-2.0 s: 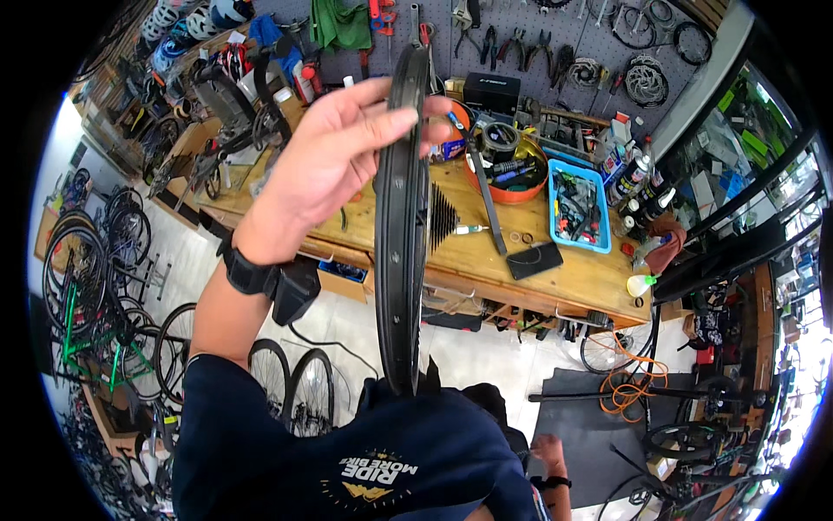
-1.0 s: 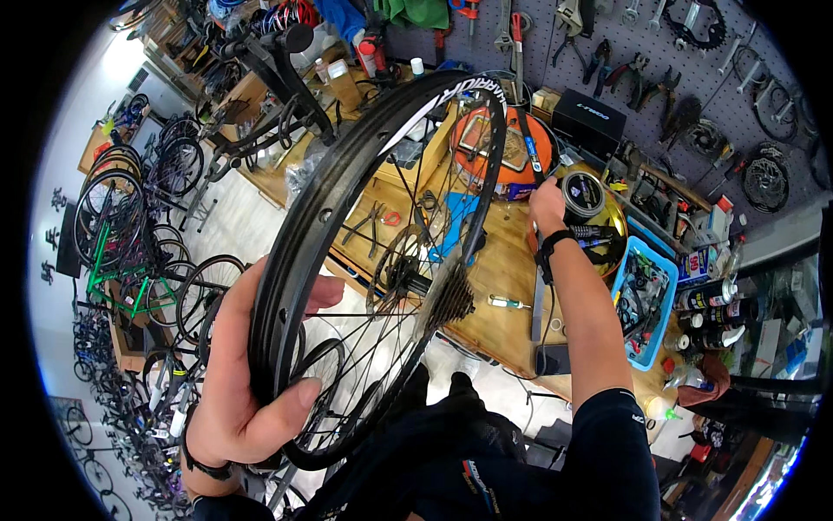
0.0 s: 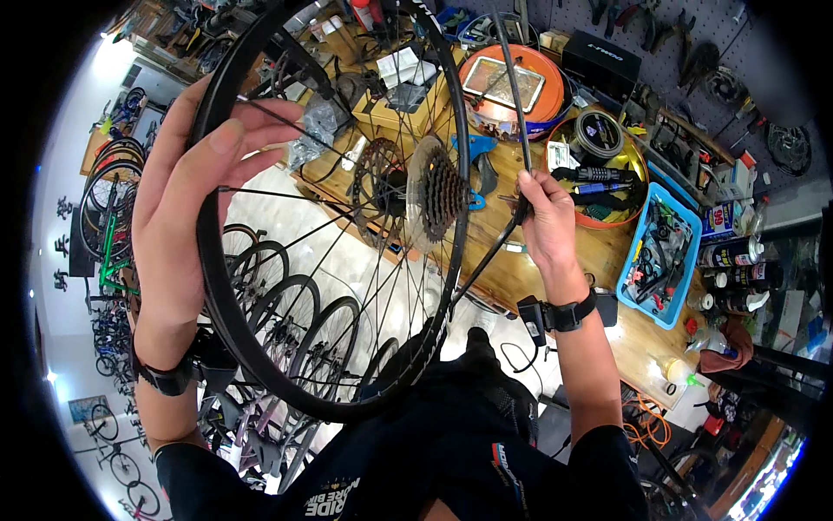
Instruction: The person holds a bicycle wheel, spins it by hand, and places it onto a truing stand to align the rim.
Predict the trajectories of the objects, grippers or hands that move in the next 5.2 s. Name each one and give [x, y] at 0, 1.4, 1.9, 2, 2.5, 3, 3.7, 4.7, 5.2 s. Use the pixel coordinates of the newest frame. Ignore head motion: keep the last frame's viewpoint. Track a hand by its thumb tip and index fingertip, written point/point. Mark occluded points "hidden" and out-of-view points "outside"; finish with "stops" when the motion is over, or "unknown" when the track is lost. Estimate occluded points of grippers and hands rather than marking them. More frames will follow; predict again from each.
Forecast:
black bicycle wheel: [364, 195] [334, 192] [337, 188] [336, 186] [282, 205] [264, 172] [283, 151] [294, 209] [310, 219]
long black and blue wheel dishing gauge: [526, 195] [498, 181] [494, 180] [504, 181] [547, 136] [523, 121] [542, 127] [523, 136] [523, 136]
left hand: [212, 123]/[253, 75] [259, 125]/[268, 69] [279, 143]/[290, 75] [273, 145]/[285, 92] [257, 181]/[264, 137] [270, 215]/[275, 137] [277, 246]/[273, 162] [292, 238]/[298, 162] [240, 250]/[279, 169]
right hand: [524, 175]/[521, 172] [492, 176]/[496, 168] [493, 170]/[493, 163] [503, 168]/[505, 161] [536, 111]/[545, 120] [510, 112]/[528, 117] [533, 119]/[550, 120] [477, 130]/[496, 73] [348, 229]/[324, 152]

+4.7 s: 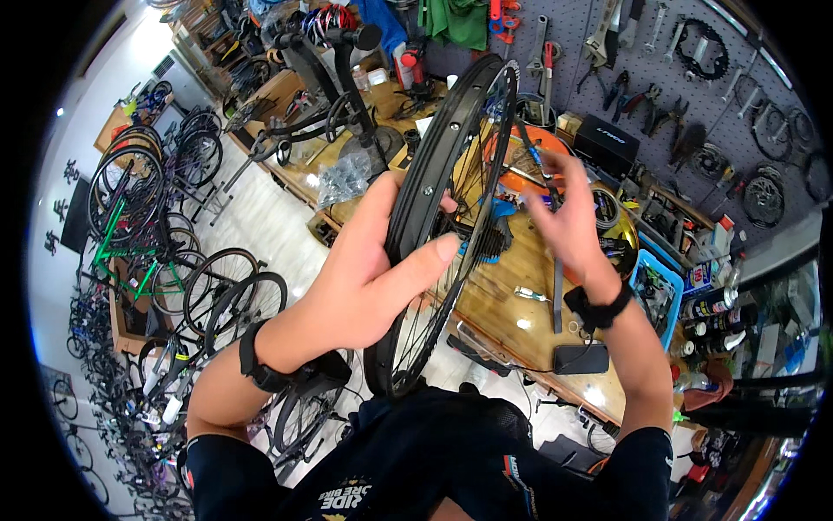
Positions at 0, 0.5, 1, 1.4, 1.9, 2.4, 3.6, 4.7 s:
black bicycle wheel: [442, 227] [421, 241] [439, 249] [438, 246] [419, 233] [420, 232] [421, 215] [463, 223]
left hand: [449, 245]/[441, 194] [377, 248]/[412, 195] [412, 298]/[424, 249] [420, 287]/[425, 254] [415, 278]/[419, 253] [411, 281]/[420, 249] [412, 299]/[410, 235] [435, 306]/[429, 318]
right hand: [525, 199]/[544, 157] [427, 259]/[435, 192] [439, 270]/[443, 209] [438, 269]/[441, 209] [421, 252]/[434, 218] [420, 246]/[439, 220] [434, 293]/[432, 309] [441, 293]/[424, 314]

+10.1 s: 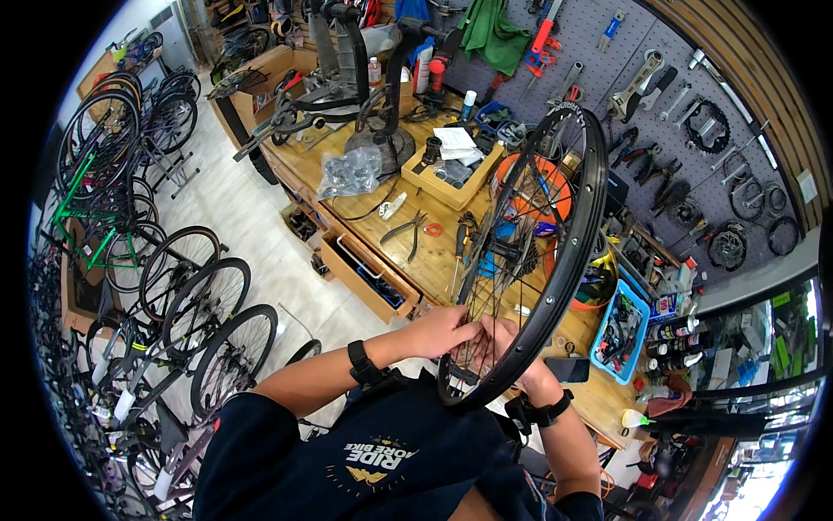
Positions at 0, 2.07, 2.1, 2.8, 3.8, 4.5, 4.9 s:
black bicycle wheel: [521, 255] [508, 235] [507, 235] [521, 234] [523, 231] [519, 237] [518, 237]
long black and blue wheel dishing gauge: [558, 224] [558, 224] [558, 224] [560, 236] [567, 258] [551, 254] [550, 254]
left hand: [478, 326]/[468, 331] [499, 386]/[503, 309] [500, 384]/[505, 310] [475, 364]/[466, 301] [483, 351]/[480, 294] [481, 365]/[484, 314] [488, 369]/[492, 317]
right hand: [489, 310]/[470, 334] [477, 304]/[464, 336] [477, 304]/[464, 337] [549, 231]/[567, 225] [567, 247]/[554, 258] [550, 244]/[540, 261] [551, 246]/[539, 260]

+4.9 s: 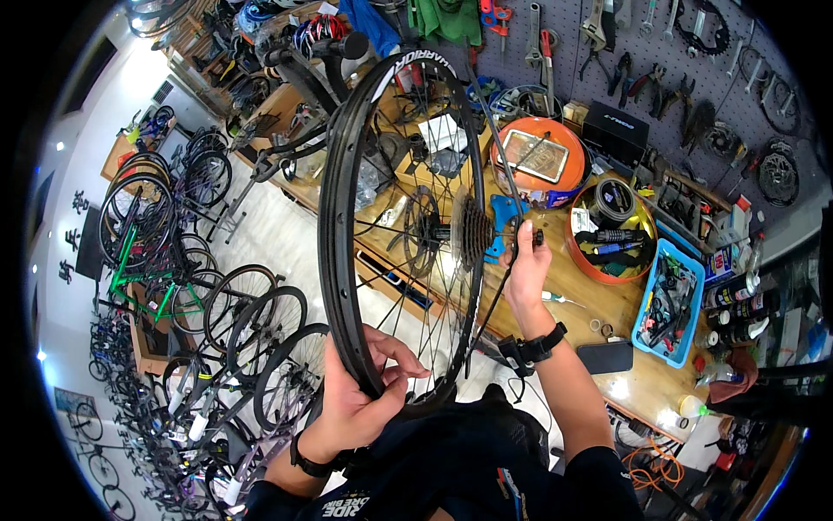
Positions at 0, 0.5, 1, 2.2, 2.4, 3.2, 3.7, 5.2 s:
black bicycle wheel: [416, 232] [414, 234] [420, 238] [486, 290] [463, 288] [478, 290] [482, 295] [472, 288]
long black and blue wheel dishing gauge: [521, 232] [521, 230] [524, 238] [720, 325] [708, 328] [577, 265] [560, 267] [555, 259]
left hand: [405, 381]/[382, 329] [403, 384]/[384, 336] [397, 385]/[380, 339] [339, 184]/[354, 169] [357, 157]/[357, 134] [424, 171]/[436, 119] [433, 182]/[443, 129] [423, 181]/[430, 134]
right hand: [530, 220]/[521, 240] [530, 221]/[520, 237] [533, 224]/[521, 241] [732, 324]/[713, 320] [722, 325]/[703, 323] [585, 251]/[570, 262] [563, 248]/[553, 264] [559, 243]/[551, 262]

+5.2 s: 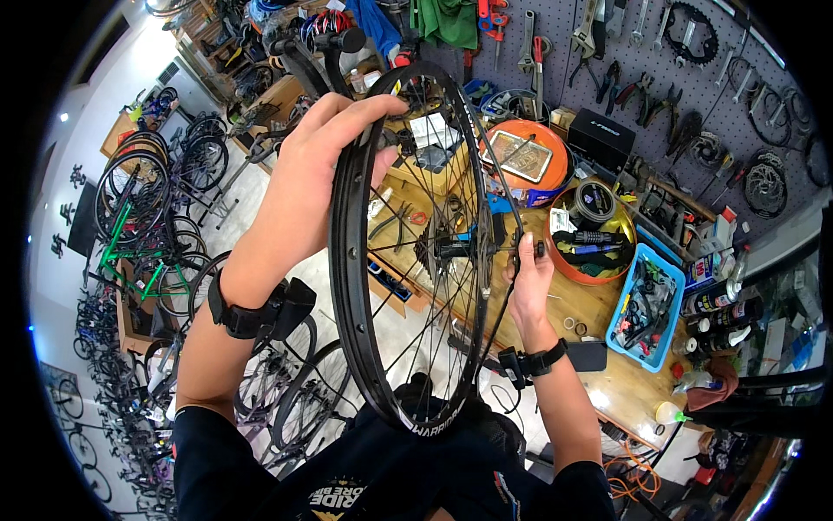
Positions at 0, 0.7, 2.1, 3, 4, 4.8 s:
black bicycle wheel: [427, 249] [429, 250] [424, 243] [466, 252] [558, 231] [563, 239]
long black and blue wheel dishing gauge: [522, 244] [522, 244] [522, 248] [538, 260] [731, 377] [623, 513]
left hand: [389, 151]/[397, 110] [393, 154]/[402, 109] [356, 225]/[400, 277] [479, 252]/[488, 310] [525, 226]/[563, 272] [535, 247]/[556, 269]
right hand: [529, 233]/[521, 251] [531, 233]/[522, 251] [529, 237]/[520, 253] [548, 251]/[534, 263] [739, 373]/[728, 375] [634, 512]/[614, 515]

